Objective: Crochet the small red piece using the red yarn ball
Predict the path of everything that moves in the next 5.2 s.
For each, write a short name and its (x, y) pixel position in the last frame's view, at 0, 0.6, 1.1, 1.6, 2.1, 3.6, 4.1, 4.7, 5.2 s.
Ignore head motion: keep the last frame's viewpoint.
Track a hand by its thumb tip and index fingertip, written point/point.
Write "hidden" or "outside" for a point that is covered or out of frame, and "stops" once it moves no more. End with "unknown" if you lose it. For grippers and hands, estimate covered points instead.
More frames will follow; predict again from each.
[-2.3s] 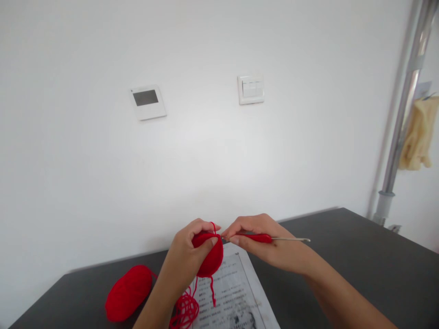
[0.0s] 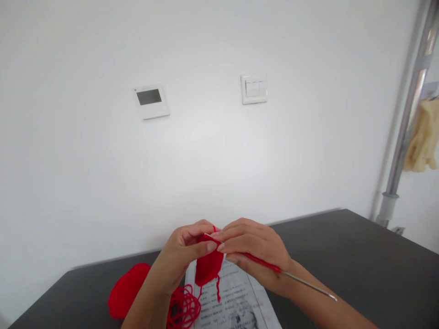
red-handled crochet hook: (265, 263) (269, 276) (261, 260) (256, 263) (249, 261) (254, 254) (260, 243) (265, 244) (270, 247)
small red crochet piece: (209, 260) (207, 270) (210, 261) (211, 263) (216, 251) (206, 262) (195, 257) (187, 272) (189, 273)
left hand: (218, 244)/(219, 238) (221, 249)/(221, 228) (223, 241)/(222, 222) (225, 237)/(220, 221) (218, 227)/(213, 208) (224, 240)/(222, 222) (211, 235)/(211, 221) (207, 253)/(213, 241) (209, 262)/(214, 251)
right hand: (228, 257)/(216, 255) (226, 266)/(217, 260) (228, 253)/(218, 249) (225, 251)/(216, 248) (226, 245)/(217, 241) (225, 251)/(216, 247) (230, 242)/(220, 241) (235, 257)/(226, 257) (241, 265)/(230, 266)

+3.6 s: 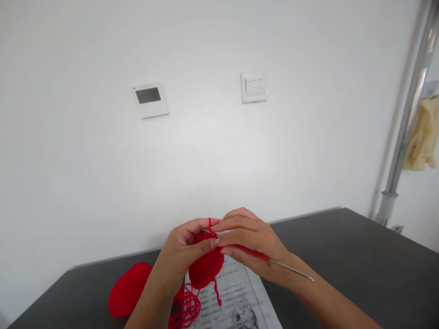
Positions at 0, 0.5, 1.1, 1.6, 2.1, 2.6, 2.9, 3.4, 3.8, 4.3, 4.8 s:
red-handled crochet hook: (254, 253) (260, 242) (265, 243) (270, 246) (264, 238) (252, 236) (240, 238) (260, 249) (267, 270) (260, 251) (257, 244)
small red crochet piece: (206, 261) (195, 256) (188, 271) (189, 272) (193, 288) (193, 289) (194, 284) (202, 261) (209, 257) stops
left hand: (224, 239)/(222, 221) (211, 234)/(211, 220) (207, 252)/(213, 240) (210, 261)/(214, 250) (214, 278)/(216, 274) (213, 280)/(213, 276) (210, 269)/(207, 266) (214, 242)/(211, 237) (222, 239)/(220, 233) (225, 239)/(225, 227) (223, 235)/(222, 225)
right hand: (225, 250)/(216, 246) (230, 241)/(220, 240) (235, 256)/(226, 256) (241, 264)/(230, 265) (246, 254)/(240, 261) (243, 239)/(237, 252) (235, 228)/(230, 241) (227, 248)/(221, 248) (231, 247)/(221, 243) (231, 243)/(218, 242) (231, 242)/(219, 246)

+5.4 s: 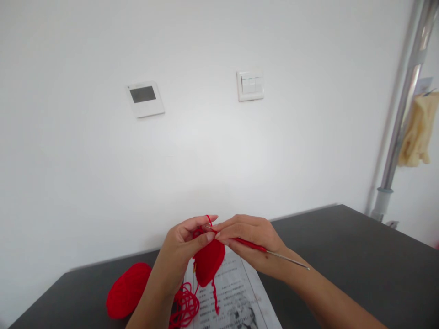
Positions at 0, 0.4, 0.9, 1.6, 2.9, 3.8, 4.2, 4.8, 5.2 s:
red-handled crochet hook: (251, 245) (252, 241) (256, 229) (263, 234) (249, 246) (244, 249) (252, 238) (257, 231) (254, 222)
small red crochet piece: (209, 257) (209, 258) (207, 263) (208, 268) (207, 253) (203, 248) (203, 251) (201, 252) (199, 253)
left hand: (217, 232)/(215, 217) (216, 233)/(215, 222) (216, 238)/(219, 229) (219, 249)/(221, 243) (213, 234)/(215, 231) (206, 228)/(208, 222) (210, 232)/(210, 224) (209, 231)/(209, 224) (206, 232)/(208, 225)
right hand: (227, 241)/(212, 243) (226, 241)/(216, 243) (231, 236)/(227, 236) (235, 243)/(233, 246) (228, 244)/(221, 251) (221, 245)/(212, 248) (227, 237)/(220, 243) (231, 232)/(228, 235) (233, 221)/(232, 227)

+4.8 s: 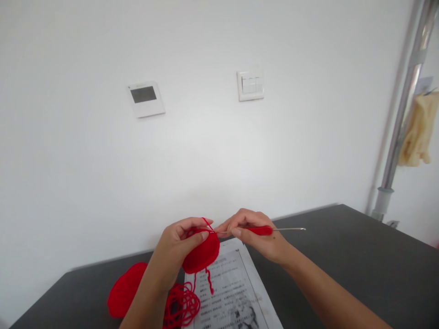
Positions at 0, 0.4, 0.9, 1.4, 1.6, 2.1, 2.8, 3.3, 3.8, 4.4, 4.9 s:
red-handled crochet hook: (258, 230) (255, 222) (258, 228) (259, 232) (254, 248) (259, 244) (259, 227) (259, 227) (256, 249) (254, 230) (254, 235)
small red crochet piece: (202, 251) (200, 252) (204, 254) (210, 258) (209, 259) (208, 261) (208, 265) (210, 265) (214, 260) (219, 258) (218, 261)
left hand: (210, 230)/(210, 224) (207, 232)/(209, 224) (209, 232)/(211, 225) (213, 235)/(212, 222) (212, 234)/(211, 222) (212, 235)/(211, 221) (213, 241)/(215, 227) (215, 240)/(215, 226) (215, 234)/(214, 222) stops
right hand: (232, 231)/(229, 235) (234, 221)/(233, 226) (232, 229)/(229, 234) (232, 237)/(228, 241) (229, 248)/(220, 248) (231, 242)/(222, 246) (236, 231)/(233, 233) (236, 230)/(234, 232) (224, 250)/(219, 247) (226, 237)/(231, 236) (228, 240)/(230, 238)

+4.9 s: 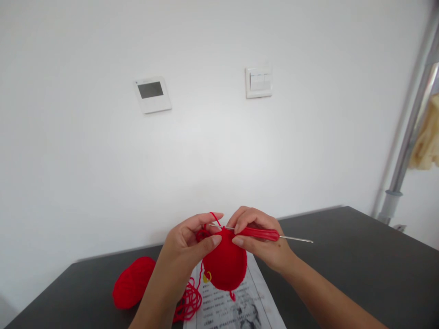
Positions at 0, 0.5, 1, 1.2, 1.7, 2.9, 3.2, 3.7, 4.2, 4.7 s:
red-handled crochet hook: (261, 234) (265, 242) (264, 244) (265, 243) (266, 234) (278, 232) (274, 242) (262, 257) (258, 266) (256, 269)
small red crochet piece: (224, 259) (222, 260) (222, 261) (222, 262) (221, 263) (217, 265) (216, 257) (215, 251) (215, 249) (214, 247)
left hand: (223, 233)/(221, 216) (221, 233)/(219, 216) (220, 234)/(220, 217) (221, 234)/(220, 222) (222, 236)/(221, 221) (220, 238)/(222, 225) (214, 233)/(217, 222) (212, 229)/(216, 218) (209, 226)/(215, 221) (208, 223)/(214, 219)
right hand: (234, 238)/(237, 236) (234, 238)/(226, 240) (235, 239)/(227, 240) (236, 239)/(227, 239) (240, 237)/(233, 237) (249, 237)/(245, 243) (244, 238)/(234, 246) (237, 245)/(224, 253) (229, 248)/(216, 252) (227, 248)/(214, 247)

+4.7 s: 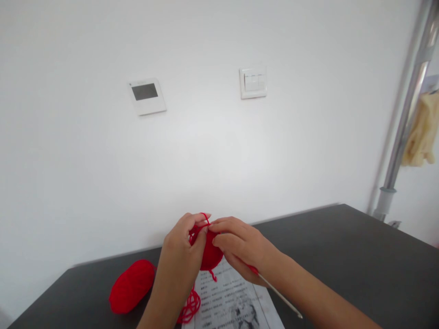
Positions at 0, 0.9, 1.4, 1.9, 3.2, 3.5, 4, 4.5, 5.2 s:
red-handled crochet hook: (252, 269) (248, 272) (250, 270) (251, 270) (246, 270) (247, 256) (248, 245) (254, 243) (259, 238)
left hand: (204, 224)/(210, 220) (203, 224)/(208, 217) (209, 226)/(212, 215) (214, 225)/(219, 213) (208, 213)/(212, 208) (212, 221)/(217, 217) (210, 226)/(215, 215) (208, 226)/(215, 227) (215, 229)/(216, 229)
right hand: (223, 249)/(210, 249) (220, 248)/(206, 248) (220, 243)/(211, 236) (220, 245)/(213, 236) (221, 239)/(212, 240) (222, 242)/(216, 244) (226, 240)/(219, 241) (229, 240)/(221, 241) (233, 239)/(224, 241)

